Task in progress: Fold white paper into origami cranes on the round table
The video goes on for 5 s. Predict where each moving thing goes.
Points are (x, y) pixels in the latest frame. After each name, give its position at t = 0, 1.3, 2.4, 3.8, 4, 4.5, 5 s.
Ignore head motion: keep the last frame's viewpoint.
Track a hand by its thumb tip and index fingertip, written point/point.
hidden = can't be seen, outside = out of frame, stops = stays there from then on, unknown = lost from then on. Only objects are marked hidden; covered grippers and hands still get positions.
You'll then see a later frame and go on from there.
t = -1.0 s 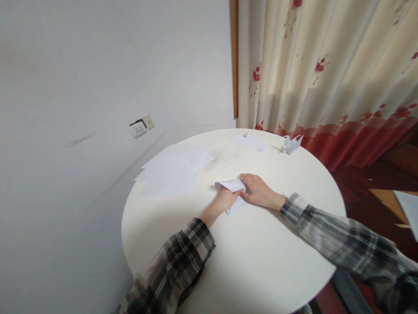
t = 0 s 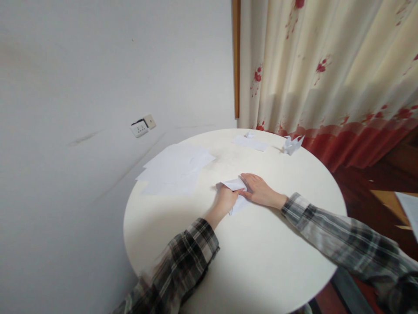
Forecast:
left hand: (241, 190)/(242, 183) (243, 226)/(244, 215) (244, 214)/(246, 202) (235, 191)/(242, 188) (234, 190)/(239, 186) (236, 184)/(241, 179) (236, 184)/(238, 179)

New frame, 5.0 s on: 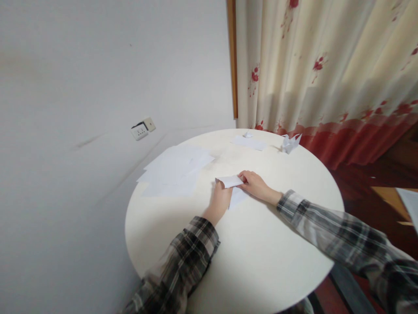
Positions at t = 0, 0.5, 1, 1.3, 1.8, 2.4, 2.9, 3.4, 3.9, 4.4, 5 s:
left hand: (233, 183)/(236, 178) (232, 185)/(235, 178) (232, 184)/(232, 181) (233, 184)/(234, 181) (233, 184)/(235, 184) (233, 184)/(233, 179) (231, 184)/(233, 181) (232, 189)/(233, 185) (234, 206)/(242, 201) (238, 202)/(240, 202) (239, 203)/(242, 195)

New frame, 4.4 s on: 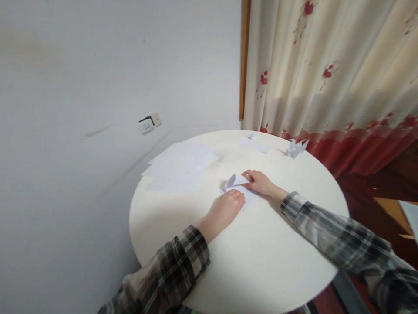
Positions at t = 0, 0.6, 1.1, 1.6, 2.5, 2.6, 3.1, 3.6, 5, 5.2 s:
partly folded white paper: (239, 187) (237, 187) (237, 187) (237, 187) (238, 187) (238, 187) (238, 187) (239, 187) (238, 197) (236, 200)
left hand: (243, 201)/(245, 201) (243, 202)/(247, 194) (243, 201)/(247, 195) (242, 201)/(247, 195) (242, 201)/(247, 196) (242, 201)/(247, 196) (242, 201)/(247, 197) (241, 201)/(247, 197) (243, 187)/(246, 179) (245, 189)/(244, 183)
right hand: (243, 184)/(243, 176) (243, 183)/(243, 178) (243, 182)/(244, 178) (245, 185)/(244, 178) (246, 185)/(246, 178) (246, 185)/(246, 178) (247, 185)/(245, 171) (245, 184)/(243, 173) (237, 188)/(239, 179) (235, 189)/(236, 183)

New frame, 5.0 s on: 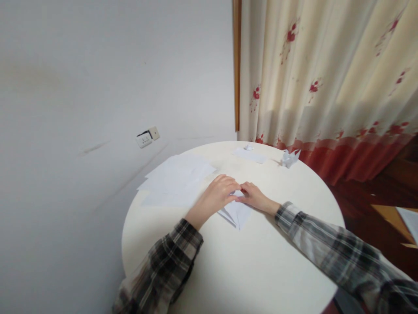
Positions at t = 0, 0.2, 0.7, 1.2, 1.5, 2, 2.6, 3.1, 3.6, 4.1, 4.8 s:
partly folded white paper: (235, 210) (234, 213) (235, 217) (234, 216) (234, 217) (232, 215) (229, 216) (229, 217) (228, 217) stops
left hand: (239, 200)/(242, 191) (242, 201)/(241, 195) (234, 207)/(248, 202) (235, 199)/(244, 198) (236, 202)/(242, 201) (234, 194)/(234, 198) (234, 193)/(237, 190) (236, 193)/(237, 191) (235, 190)/(236, 190) (233, 184)/(235, 186) (230, 181)/(232, 182)
right hand: (235, 200)/(236, 191) (232, 202)/(233, 195) (235, 202)/(232, 197) (232, 205)/(231, 199) (233, 205)/(230, 202) (232, 207)/(234, 203) (232, 207)/(235, 205) (231, 211)/(227, 201) (231, 212)/(229, 203) (230, 211)/(233, 205) (230, 203)/(234, 206)

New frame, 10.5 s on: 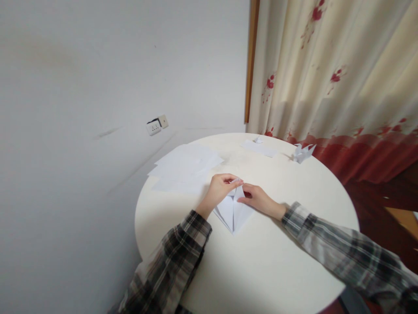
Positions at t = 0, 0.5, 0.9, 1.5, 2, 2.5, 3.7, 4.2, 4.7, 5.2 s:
left hand: (244, 182)/(242, 182) (243, 186)/(242, 185) (244, 186)/(239, 190) (243, 181)/(233, 190) (243, 182)/(237, 187) (243, 182)/(234, 190) (243, 185)/(234, 191) (242, 184)/(237, 189) (244, 188)/(239, 192) (242, 197)/(245, 195)

